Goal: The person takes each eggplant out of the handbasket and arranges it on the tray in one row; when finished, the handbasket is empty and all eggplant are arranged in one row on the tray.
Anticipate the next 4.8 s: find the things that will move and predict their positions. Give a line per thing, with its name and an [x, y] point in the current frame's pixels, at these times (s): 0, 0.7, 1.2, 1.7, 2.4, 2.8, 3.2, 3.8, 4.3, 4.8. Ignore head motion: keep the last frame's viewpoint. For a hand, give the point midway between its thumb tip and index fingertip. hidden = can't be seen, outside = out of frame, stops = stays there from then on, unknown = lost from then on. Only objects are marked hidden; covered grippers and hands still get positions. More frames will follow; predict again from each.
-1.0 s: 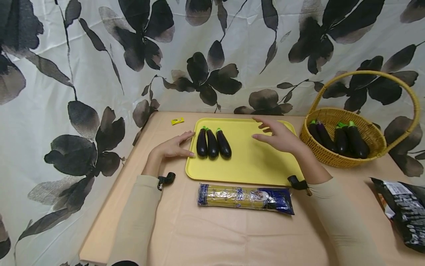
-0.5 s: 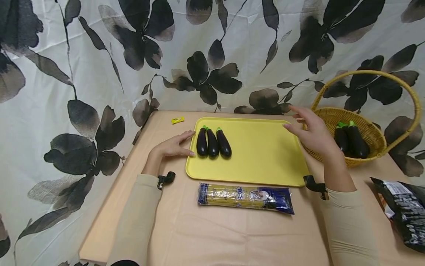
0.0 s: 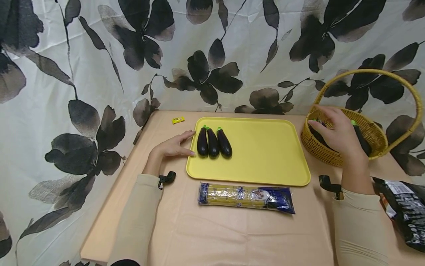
dark eggplant with green stem: [361, 138] [361, 138] [361, 138] [354, 136] [355, 138] [352, 137] [349, 137] [339, 128] [327, 124] [321, 123]
right hand: [313, 112] [335, 116] [343, 120] [350, 126] [351, 131] [352, 133] [351, 132] [339, 122] [325, 121] [317, 120]

